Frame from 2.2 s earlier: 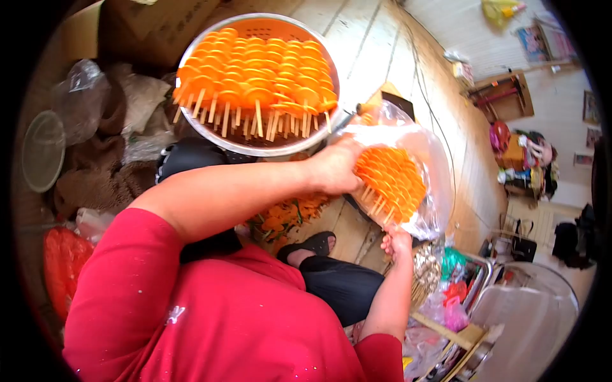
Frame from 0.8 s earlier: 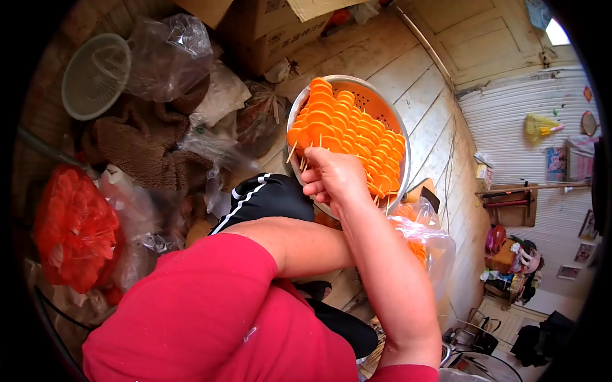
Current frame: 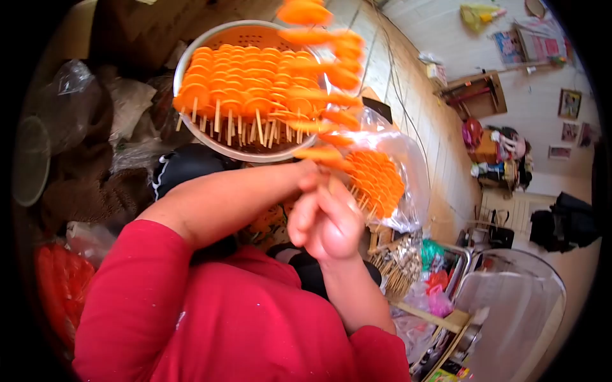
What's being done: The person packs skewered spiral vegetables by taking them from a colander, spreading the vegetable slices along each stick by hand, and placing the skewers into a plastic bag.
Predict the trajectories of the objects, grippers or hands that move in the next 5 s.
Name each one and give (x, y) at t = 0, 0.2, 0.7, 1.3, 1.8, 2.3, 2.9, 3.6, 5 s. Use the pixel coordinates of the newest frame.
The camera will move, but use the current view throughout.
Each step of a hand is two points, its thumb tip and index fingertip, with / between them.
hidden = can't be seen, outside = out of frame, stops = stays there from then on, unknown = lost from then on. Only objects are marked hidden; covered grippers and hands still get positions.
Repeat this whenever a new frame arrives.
clear plastic bag: (394, 172) (394, 171) (399, 175) (398, 175) (398, 174) (388, 160) (382, 161) (384, 165) (399, 175)
pair of orange vegetable skewers: (325, 81) (377, 188) (363, 168) (350, 159) (351, 163) hidden hidden hidden hidden
pair of orange vegetable skewers: hidden hidden hidden hidden (234, 81) (234, 81) (234, 81) (243, 64) (366, 168)
left hand: (362, 181)/(372, 167) (348, 172)/(351, 146) (348, 165)/(352, 143) (351, 161)/(355, 136) (356, 156)/(355, 159) (360, 157)/(358, 156) (356, 157)/(355, 156) (355, 163)/(355, 160) (362, 152)/(361, 154)
right hand: (327, 188)/(304, 178) (362, 248)/(351, 235) (352, 193)/(345, 185) (340, 179)/(330, 178) (337, 176)/(327, 178) (375, 177)/(371, 172) (211, 116)/(215, 130) (231, 116)/(227, 113) (362, 189)/(353, 190)

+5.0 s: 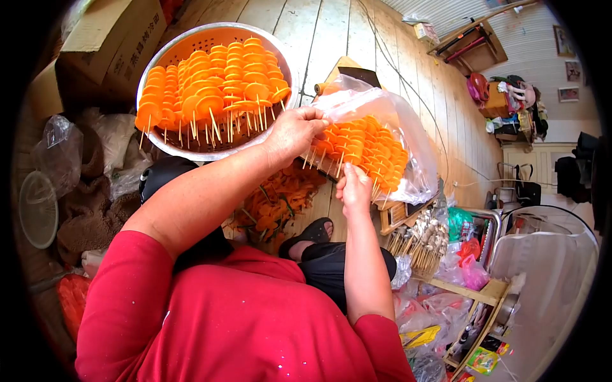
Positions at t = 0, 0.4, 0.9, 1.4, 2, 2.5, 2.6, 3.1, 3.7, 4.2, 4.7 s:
clear plastic bag: (381, 138) (380, 138) (379, 137) (378, 137) (363, 132) (367, 126) (364, 126) (359, 126) (387, 131) (382, 136) (383, 135)
pair of orange vegetable skewers: (203, 88) (203, 88) (203, 88) (203, 88) (203, 88) (203, 88) (203, 88) (198, 83) (356, 112) (377, 149) (372, 148)
right hand: (348, 164)/(341, 167) (344, 168)/(338, 171) (346, 165)/(337, 170) (352, 159)/(342, 163) (343, 166)/(344, 178) (201, 122)/(222, 116) (191, 126)/(218, 122) (180, 122)/(182, 120) (335, 191)/(327, 171) (363, 182)/(360, 173) (354, 179)/(352, 171)

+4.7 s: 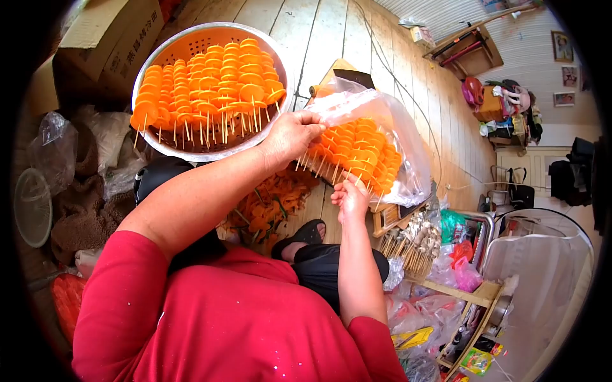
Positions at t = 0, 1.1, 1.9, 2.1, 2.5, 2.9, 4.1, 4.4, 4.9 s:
clear plastic bag: (377, 138) (373, 138) (363, 126) (368, 128) (352, 131) (361, 130) (367, 137) stops
pair of orange vegetable skewers: hidden hidden hidden (214, 82) (214, 82) (204, 79) (377, 163) stops
right hand: (347, 181)/(346, 173) (348, 169)/(339, 168) (294, 144)/(293, 137) (217, 119)/(240, 110) (203, 126)/(232, 123) (200, 108)/(201, 115) (366, 189)/(362, 186) stops

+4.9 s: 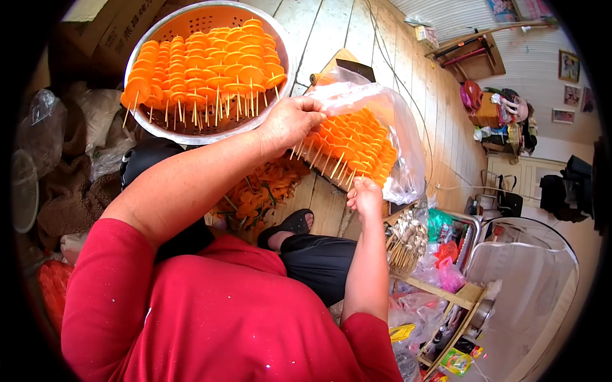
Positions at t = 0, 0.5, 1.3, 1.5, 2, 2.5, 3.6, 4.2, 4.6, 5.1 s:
clear plastic bag: (370, 132) (362, 124) (344, 111) (347, 111) (365, 126) (382, 139) (380, 139) (360, 122) (365, 118) (372, 126)
pair of orange vegetable skewers: (142, 76) (142, 76) (140, 77) (143, 71) (258, 47) (384, 182) (383, 162) hidden hidden hidden
left hand: (325, 116)/(325, 119) (324, 119)/(325, 119) (320, 115)/(322, 114) (319, 114)/(321, 114) (321, 112)/(325, 110) (328, 115)/(329, 117) (327, 114)/(328, 117) (326, 120)/(327, 120) (323, 113)/(325, 108) (333, 129)/(331, 128)
right hand: (358, 179)/(351, 182) (368, 176)/(368, 173) (116, 110)/(120, 118) (117, 107)/(120, 109) (255, 159)/(236, 150) (373, 221)/(367, 211) (364, 188)/(360, 184) (363, 178)/(365, 163) (229, 98)/(260, 91) (228, 94)/(242, 99)

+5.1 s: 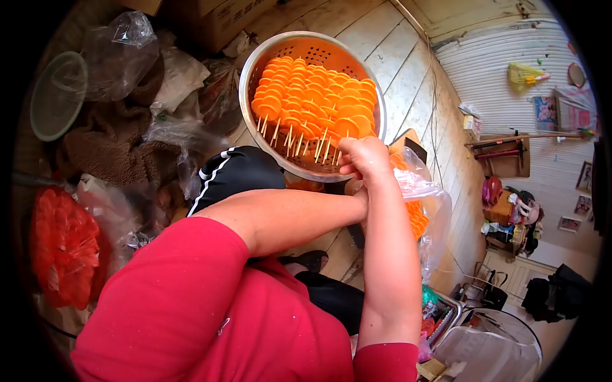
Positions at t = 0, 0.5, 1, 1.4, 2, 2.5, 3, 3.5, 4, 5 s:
clear plastic bag: (423, 210) (421, 211) (422, 210) (426, 213) (430, 224) (435, 229) (435, 230) (427, 214) (425, 203) (430, 210)
pair of orange vegetable skewers: (355, 111) (357, 109) (383, 102) (433, 243) (404, 204) (395, 193) (393, 192) hidden hidden hidden
pair of orange vegetable skewers: hidden hidden hidden hidden hidden hidden hidden hidden (338, 107) (378, 86)
left hand: (393, 201)/(391, 200) (392, 203)/(390, 203) (393, 200)/(392, 199) (398, 197)/(398, 198) (408, 186)/(405, 184) (418, 190)/(415, 191) (415, 193)/(414, 195) stops
right hand: (341, 146)/(347, 154) (355, 136)/(344, 135) (379, 154)/(368, 142) (403, 282)/(401, 269) (390, 235)/(388, 225) (383, 215)/(380, 206) (378, 212)/(374, 206) (397, 241)/(399, 233) (332, 152)/(339, 156) (385, 146)/(372, 141)

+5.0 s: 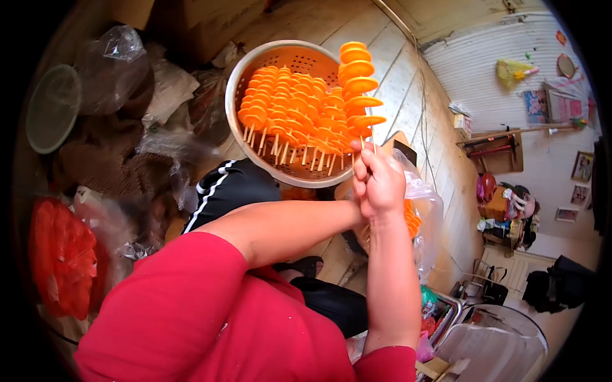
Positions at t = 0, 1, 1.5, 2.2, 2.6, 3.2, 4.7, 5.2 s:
clear plastic bag: (419, 210) (422, 224) (421, 224) (421, 223) (419, 221) (413, 218) (410, 208) (410, 207)
pair of orange vegetable skewers: (359, 91) (395, 232) (404, 225) (400, 217) (397, 220) hidden hidden hidden
left hand: (402, 198)/(404, 196) (404, 191)/(403, 192) (405, 194)/(403, 192) (403, 196)/(402, 196) (402, 196)/(401, 196) (400, 197)/(400, 197) (395, 210)/(394, 211) (391, 212)/(391, 212)
right hand: (367, 149)/(355, 145) (367, 283)/(360, 274) (387, 243)/(383, 234) (382, 232)/(374, 227) (380, 235)/(369, 240) (380, 243)/(372, 250) (346, 161)/(353, 162) (351, 152)/(343, 156)

